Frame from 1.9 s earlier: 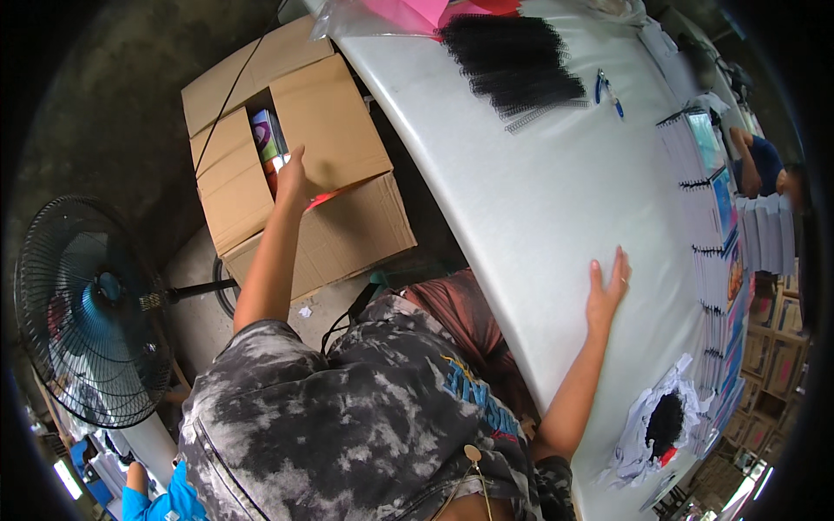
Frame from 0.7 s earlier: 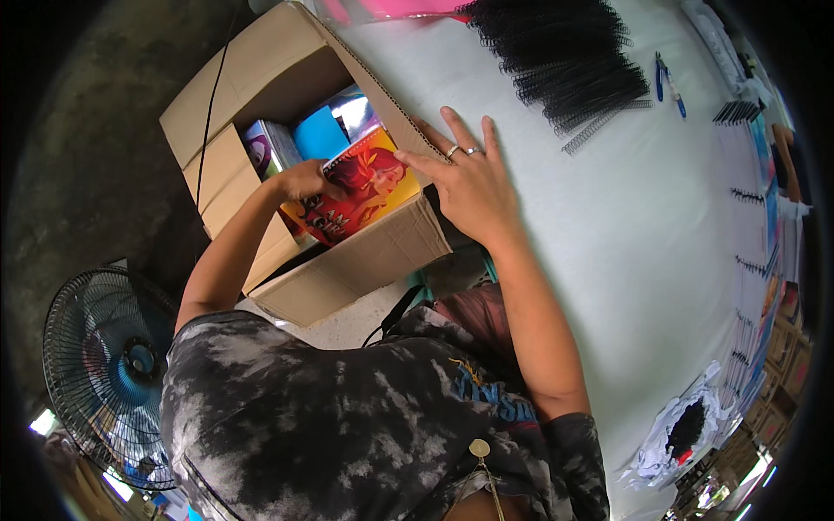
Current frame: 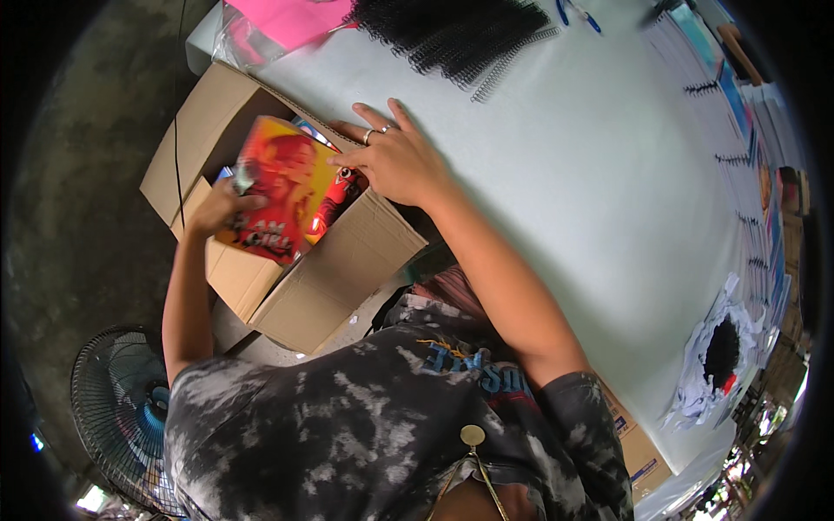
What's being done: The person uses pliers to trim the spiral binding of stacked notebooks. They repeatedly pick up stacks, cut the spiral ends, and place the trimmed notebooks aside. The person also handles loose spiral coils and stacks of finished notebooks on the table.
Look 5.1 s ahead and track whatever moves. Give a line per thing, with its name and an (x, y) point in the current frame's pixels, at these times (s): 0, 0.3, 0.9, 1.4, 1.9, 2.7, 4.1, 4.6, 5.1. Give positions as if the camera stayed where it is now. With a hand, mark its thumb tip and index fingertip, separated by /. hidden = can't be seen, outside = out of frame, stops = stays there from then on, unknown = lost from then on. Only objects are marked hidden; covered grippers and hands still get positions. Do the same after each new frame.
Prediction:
cardboard box with flaps: (274, 208) (338, 202) (277, 203) (295, 204) (304, 187) stops
stack of Glam Girl notebooks: (276, 190) (254, 226) (525, 251) (560, 254) (571, 251) (565, 251) (556, 245) (555, 243) (633, 233)
stack of Glam Girl notebooks: (336, 198) (336, 198) (336, 198) (336, 198) (347, 210) (340, 208) hidden hidden (210, 206)
left hand: (263, 201)/(261, 178) (183, 258)/(200, 214) (446, 231)/(481, 193) (363, 147)/(363, 130) (328, 207)/(334, 193) (323, 205)/(326, 193) (339, 163)/(326, 142) (353, 147)/(338, 126) (200, 220)/(204, 209)
right hand: (363, 164)/(334, 156) (391, 178)/(379, 159) (648, 259)/(585, 224) (595, 282)/(587, 260) (608, 281)/(597, 257) (602, 279)/(591, 252) (578, 262)/(574, 234) (579, 263)/(573, 228) (653, 236)/(632, 221)

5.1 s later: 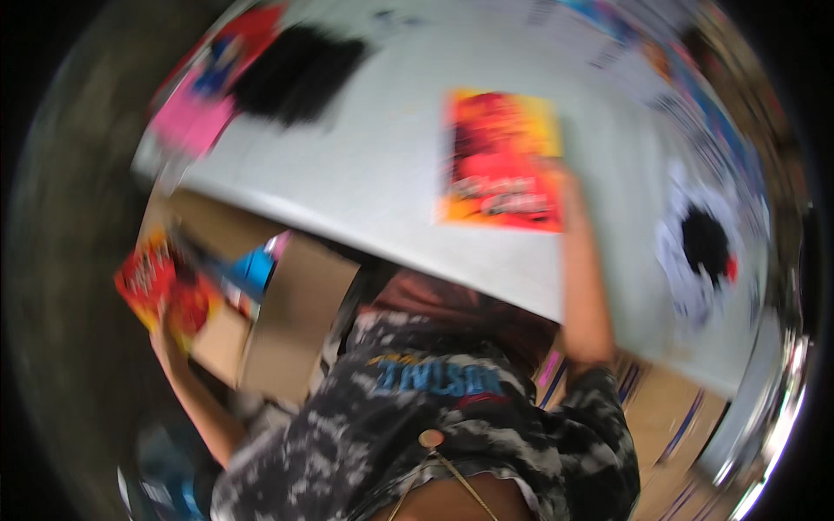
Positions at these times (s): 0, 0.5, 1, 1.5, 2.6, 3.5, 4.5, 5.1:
stack of Glam Girl notebooks: (502, 162) (555, 111) (580, 151) (526, 129) stops
stack of Glam Girl notebooks: (167, 289) (105, 166) (543, 94) (550, 85) stops
bundle of black spiral coils: (300, 74) (300, 74) (300, 74) (300, 74) (347, 87) (313, 69) (343, 104) (343, 104)
single Glam Girl notebook: hidden hidden hidden hidden hidden hidden (579, 162) (509, 226)
left hand: (159, 301)/(163, 293) (78, 255)/(87, 193) (544, 64)/(516, 71) outside (308, 65)/(264, 66) (391, 119)/(380, 84) (504, 167)/(523, 149) (378, 102)/(375, 88)
right hand: (533, 155)/(511, 156) (583, 102)/(570, 97) (544, 164)/(588, 137) (568, 159)/(607, 132) (418, 152)/(457, 127) (231, 161)/(230, 133) (578, 288)/(598, 257) (541, 262)/(546, 240)

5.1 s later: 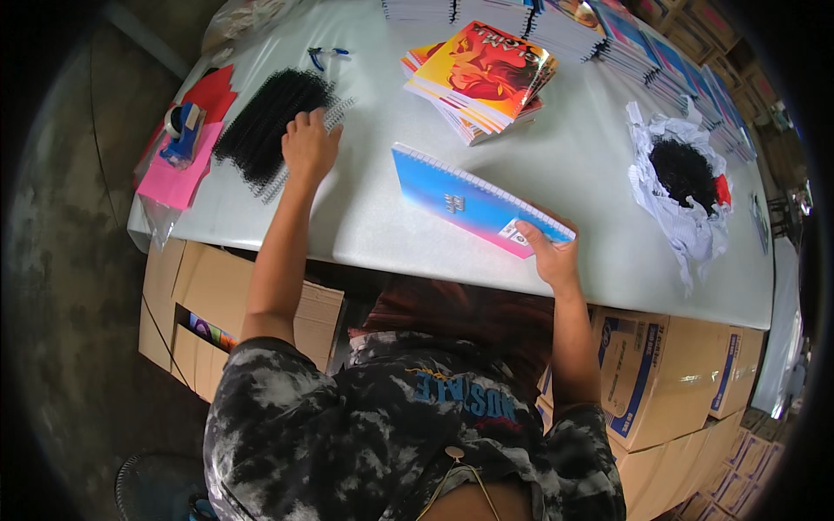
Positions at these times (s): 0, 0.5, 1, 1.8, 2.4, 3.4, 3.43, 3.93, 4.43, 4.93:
single Glam Girl notebook: (476, 203) (486, 191) (485, 194) (474, 206) (453, 218) (445, 235) (443, 231) (439, 254) (437, 236) (442, 211)
single black spiral coil: hidden (398, 138) (391, 137) (400, 152) (358, 144) (325, 165) (339, 161) (379, 207) (374, 183) (396, 169)
left hand: (342, 134)/(337, 122) (390, 133)/(385, 160) (386, 122)/(374, 156) (388, 157)/(399, 132) (384, 209)/(316, 122) (399, 239)/(348, 148) (413, 254)/(371, 157) (407, 271)/(350, 191) (413, 245)/(348, 143) (441, 316)/(468, 264)
right hand: (516, 228)/(515, 206) (530, 209)/(529, 186) (527, 218)/(526, 196) (513, 226)/(506, 200) (492, 242)/(490, 216) (471, 261)/(474, 232) (472, 259)/(476, 231) (470, 268)/(460, 243) (468, 252)/(460, 227) (471, 235)/(468, 207)

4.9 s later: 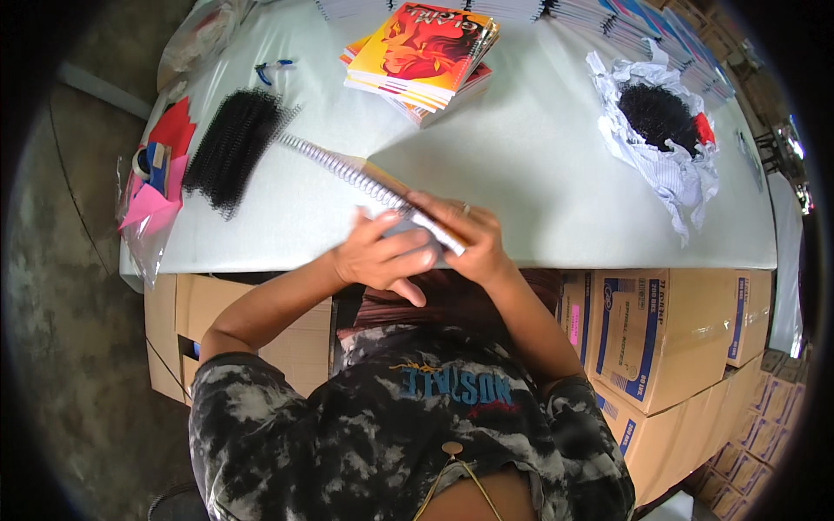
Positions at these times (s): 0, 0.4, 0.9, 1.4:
single Glam Girl notebook: (391, 202) (399, 222) (445, 222) (481, 216)
single black spiral coil: (341, 169) (395, 220) (422, 138) (491, 156)
left hand: (417, 308)/(429, 251) (436, 268)/(392, 177) (477, 320)/(441, 200) (465, 152)/(475, 144)
right hand: (428, 221)/(415, 193) (418, 228)/(400, 195) (429, 270)/(458, 190) (489, 174)/(502, 170)

